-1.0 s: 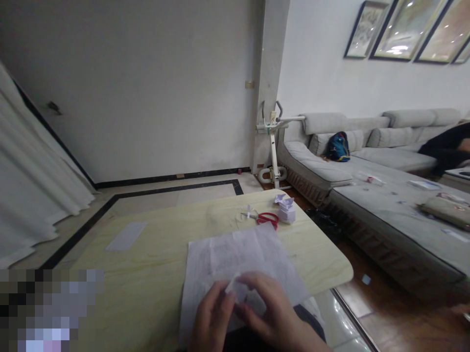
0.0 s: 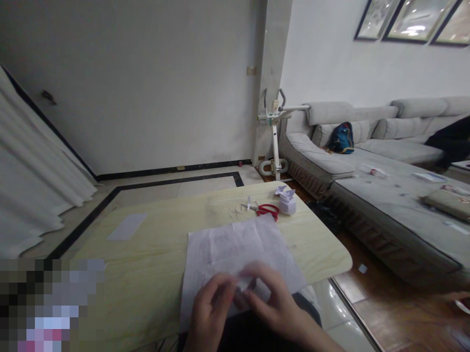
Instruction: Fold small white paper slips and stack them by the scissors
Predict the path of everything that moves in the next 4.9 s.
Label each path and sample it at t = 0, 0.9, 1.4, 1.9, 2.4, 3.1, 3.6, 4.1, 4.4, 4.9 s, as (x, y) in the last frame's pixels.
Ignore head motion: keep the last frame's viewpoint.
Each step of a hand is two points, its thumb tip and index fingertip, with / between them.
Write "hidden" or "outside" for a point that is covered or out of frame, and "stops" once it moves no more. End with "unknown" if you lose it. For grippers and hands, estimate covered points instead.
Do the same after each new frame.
left hand: (233, 282)/(238, 285) (233, 285)/(231, 284) (231, 282)/(233, 288) (230, 280)/(228, 279) (234, 281)/(233, 277) (239, 282)/(242, 294) (233, 277)/(239, 301) (237, 282)/(241, 297) (237, 279)/(240, 298) (237, 276)/(241, 294)
right hand: (247, 293)/(240, 281) (249, 282)/(250, 284) (253, 279)/(252, 283) (246, 284)/(247, 272) (246, 272)/(245, 279) (249, 270)/(250, 278) (249, 275)/(249, 279) (248, 272)/(249, 282) (247, 272)/(248, 280) (243, 279)/(244, 284)

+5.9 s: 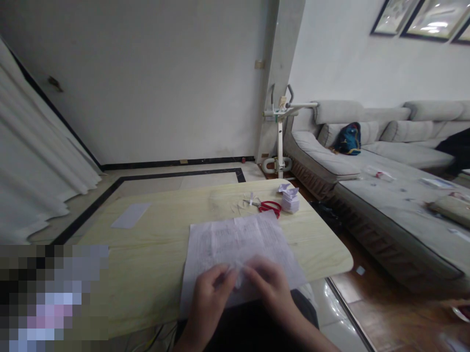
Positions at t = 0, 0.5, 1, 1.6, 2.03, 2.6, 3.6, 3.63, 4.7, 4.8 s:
left hand: (236, 268)/(235, 285) (232, 266)/(234, 284) (236, 268)/(235, 284) (237, 273)/(237, 291) (231, 276)/(234, 286) (228, 272)/(231, 295) (231, 270)/(236, 292) (230, 270)/(236, 288) (239, 284)/(242, 267) (239, 282)/(241, 267)
right hand: (245, 267)/(246, 280) (244, 264)/(247, 279) (243, 271)/(248, 286) (243, 269)/(249, 284) (242, 272)/(252, 291) (246, 268)/(253, 288) (248, 269)/(259, 283) (248, 268)/(259, 283) (245, 274)/(248, 287) (245, 273)/(249, 287)

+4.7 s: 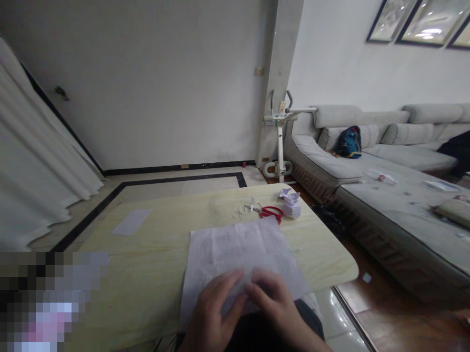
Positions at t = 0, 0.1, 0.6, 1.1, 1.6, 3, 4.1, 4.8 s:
left hand: (241, 293)/(243, 276) (240, 292)/(243, 275) (240, 286)/(247, 285) (244, 287)/(251, 290) (245, 290)/(251, 292) (235, 279)/(238, 290) (234, 278)/(236, 287) (241, 288)/(245, 292)
right hand: (247, 283)/(250, 297) (247, 282)/(251, 298) (249, 280)/(246, 285) (249, 282)/(247, 292) (249, 283)/(251, 295) (245, 277)/(250, 286) (245, 282)/(248, 291) (245, 282)/(248, 290)

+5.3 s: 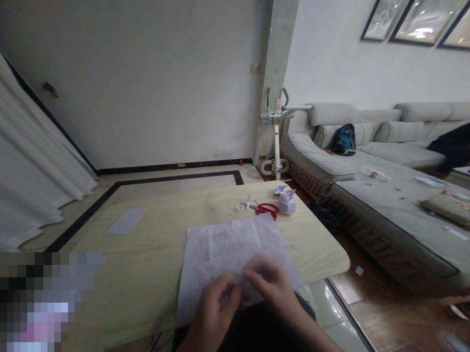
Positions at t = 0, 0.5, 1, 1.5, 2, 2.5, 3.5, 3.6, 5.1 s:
left hand: (242, 284)/(245, 295) (243, 281)/(245, 293) (242, 280)/(241, 295) (238, 285)/(241, 301) (238, 289)/(242, 301) (241, 293)/(242, 310) (237, 282)/(233, 300) (237, 280)/(236, 293) (236, 283)/(235, 302)
right hand: (244, 271)/(248, 280) (247, 269)/(254, 277) (248, 271)/(255, 279) (248, 273)/(252, 279) (250, 275)/(253, 283) (253, 277)/(258, 286) (251, 271)/(255, 286) (251, 269)/(255, 285) (249, 278)/(250, 303)

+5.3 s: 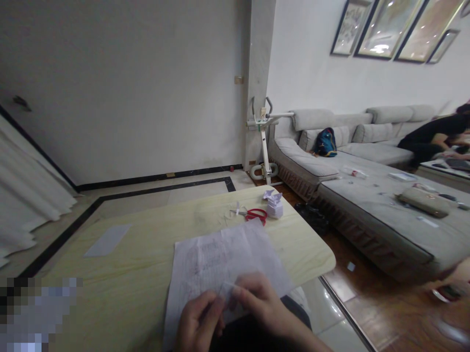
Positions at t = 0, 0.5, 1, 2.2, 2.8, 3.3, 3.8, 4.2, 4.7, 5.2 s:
left hand: (224, 294)/(221, 321) (224, 297)/(219, 327) (221, 293)/(221, 320) (226, 300)/(231, 309) (226, 302)/(229, 322) (224, 303)/(230, 312) (224, 293)/(232, 326) (233, 301)/(233, 298) (227, 293)/(231, 311) (226, 292)/(231, 311)
right hand: (234, 289)/(236, 314) (235, 290)/(241, 316) (239, 285)/(242, 311) (231, 281)/(239, 294) (230, 283)/(235, 297) (230, 283)/(238, 299) (230, 284)/(240, 303) (234, 279)/(244, 299) (231, 281)/(239, 300) (237, 285)/(234, 284)

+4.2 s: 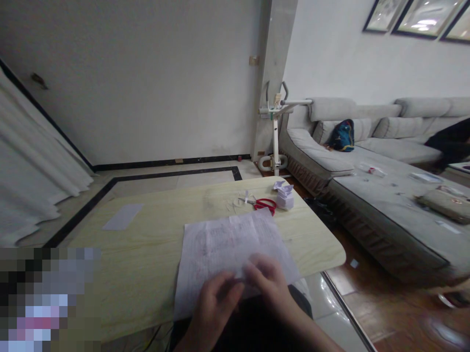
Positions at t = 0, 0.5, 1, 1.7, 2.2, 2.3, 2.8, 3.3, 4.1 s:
small white paper slip: (241, 276) (240, 277) (240, 276) (237, 273) (236, 271) (235, 268) (236, 267) (236, 265) (238, 272)
left hand: (241, 284)/(241, 282) (236, 277)/(239, 293) (235, 276)/(238, 293) (231, 271)/(236, 281) (234, 273)/(235, 266) (234, 273)/(235, 266) (230, 276)/(236, 266) (229, 276)/(234, 262) (229, 278)/(238, 270)
right hand: (244, 265)/(252, 284) (241, 266)/(247, 284) (246, 270)/(243, 269) (243, 274)/(236, 274) (242, 275)/(237, 271) (242, 275)/(236, 272) (245, 275)/(234, 265) (244, 273)/(235, 267) (250, 273)/(242, 274)

